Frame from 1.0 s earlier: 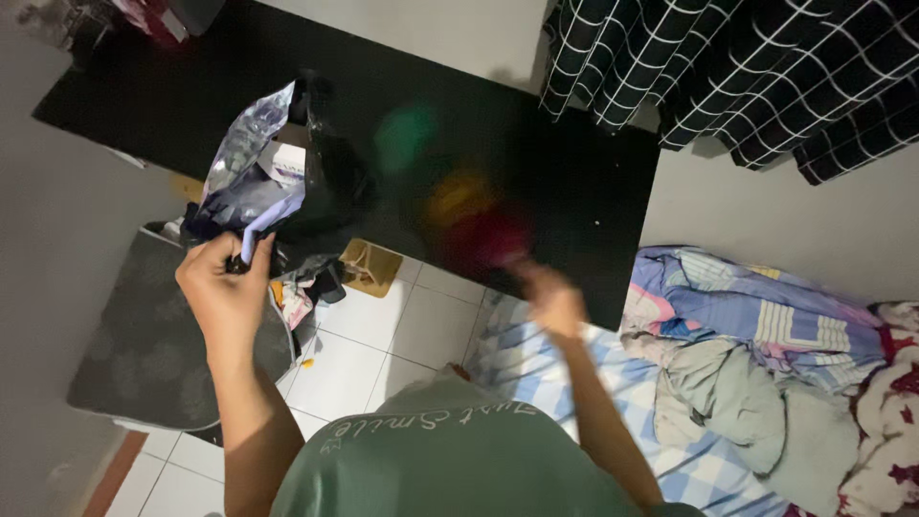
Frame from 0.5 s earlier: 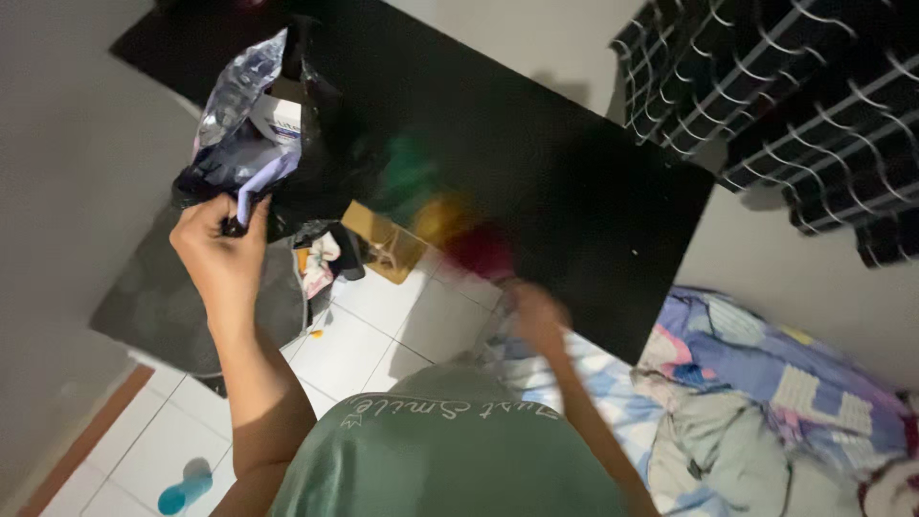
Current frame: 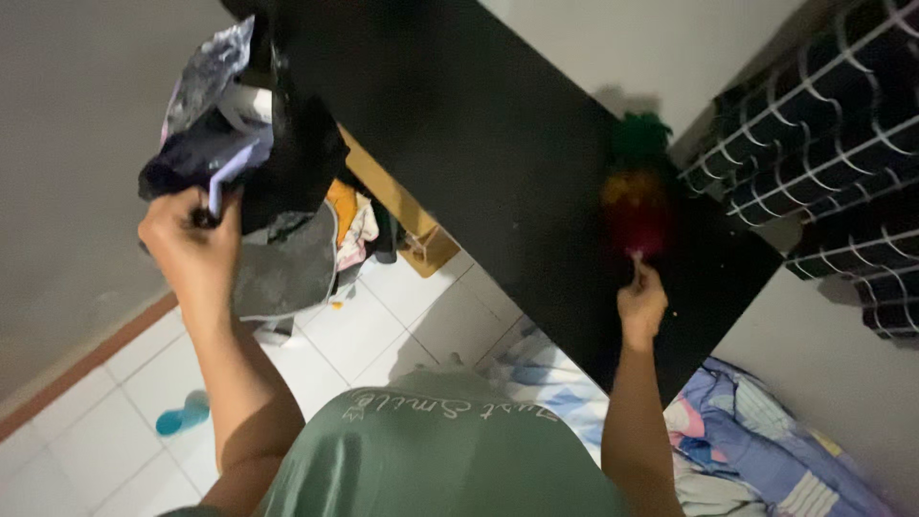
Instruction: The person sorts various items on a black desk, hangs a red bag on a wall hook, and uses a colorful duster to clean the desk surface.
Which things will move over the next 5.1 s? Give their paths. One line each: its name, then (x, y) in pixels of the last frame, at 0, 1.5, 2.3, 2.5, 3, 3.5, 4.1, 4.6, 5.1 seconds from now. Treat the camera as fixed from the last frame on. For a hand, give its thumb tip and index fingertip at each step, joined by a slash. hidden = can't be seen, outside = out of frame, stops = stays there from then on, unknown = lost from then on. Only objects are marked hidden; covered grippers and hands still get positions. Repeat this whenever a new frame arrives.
multicolored feather duster: (635, 192) (409, 96) (368, 10) (321, 76) outside (312, 127) outside (400, 39) (541, 67)
black plastic bag with packets inside: (241, 136) (154, 206) (116, 120) (99, 104) (94, 103) (120, 98) (182, 80) (185, 91) (200, 100)
left hand: (235, 198)/(211, 218) (168, 267)/(157, 292) (119, 175)/(108, 193) (100, 160)/(88, 172) (104, 159)/(91, 175) (130, 155)/(119, 165) (187, 138)/(174, 155) (187, 152)/(171, 162) (199, 171)/(187, 186)
right hand: (636, 279)/(638, 263) (503, 151)/(486, 145) (443, 60)/(434, 50) (411, 72)/(398, 75) (388, 20)/(374, 10) (401, 72)/(379, 84) (505, 56)/(504, 33) (472, 101)/(459, 84) (572, 150)/(563, 128)

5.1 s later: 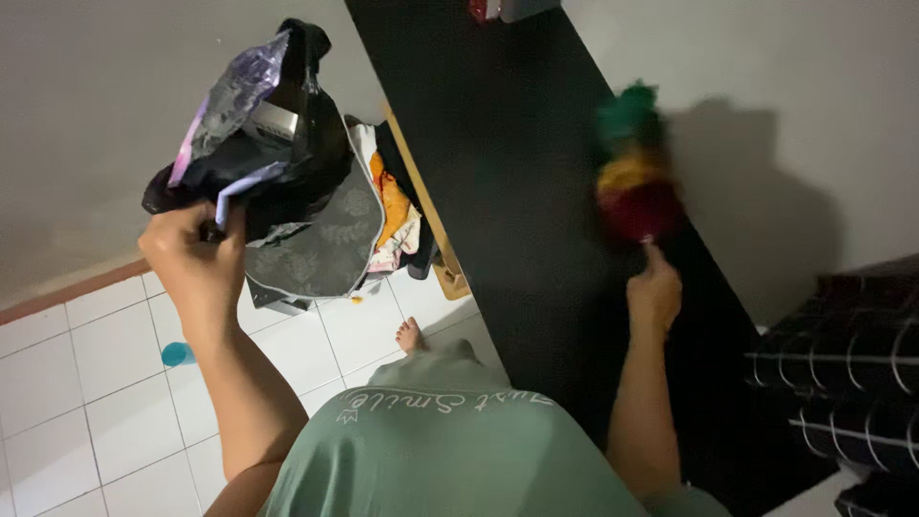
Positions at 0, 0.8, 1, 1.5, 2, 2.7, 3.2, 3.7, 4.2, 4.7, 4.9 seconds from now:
multicolored feather duster: (633, 174) (628, 238) (389, 335) (581, 341) (546, 390) (540, 443) (351, 402) (309, 365) (525, 229) (585, 77) (591, 58)
black plastic bag with packets inside: (258, 139) (269, 185) (290, 181) (312, 184) (220, 233) (240, 239) (322, 304) (245, 251) (273, 144) (427, 50) (461, 63)
left hand: (233, 210)/(217, 223) (245, 250)/(230, 263) (262, 245)/(246, 256) (269, 235)/(243, 245) (180, 281)/(152, 288) (201, 273)/(165, 284) (287, 302)/(248, 308) (213, 275)/(181, 279) (243, 182)/(225, 176) (404, 72)/(388, 67) (442, 72)/(426, 64)
right hand: (636, 273)/(634, 243) (610, 325)/(611, 303) (494, 369)/(492, 360) (522, 429)/(521, 399) (469, 460)/(495, 433) outside outside/(409, 494) (389, 466)/(394, 434) (528, 336)/(538, 317) (615, 179)/(618, 168) (621, 158)/(622, 144)

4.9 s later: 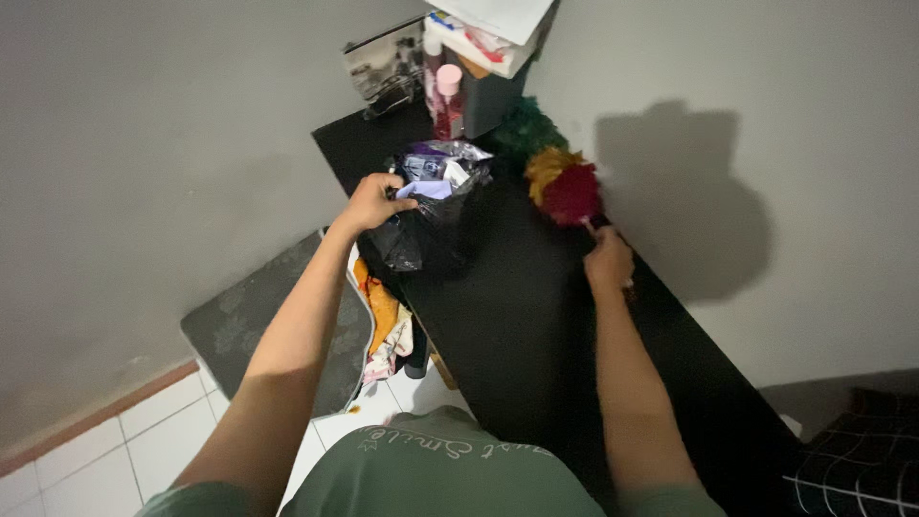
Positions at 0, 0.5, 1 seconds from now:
multicolored feather duster: (551, 168) (571, 184) (571, 184)
black plastic bag with packets inside: (431, 198) (506, 178) (515, 187)
left hand: (413, 203)/(397, 197) (488, 159)/(498, 129) (583, 417)/(635, 414)
right hand: (599, 251)/(596, 236) (623, 357)/(650, 342) outside

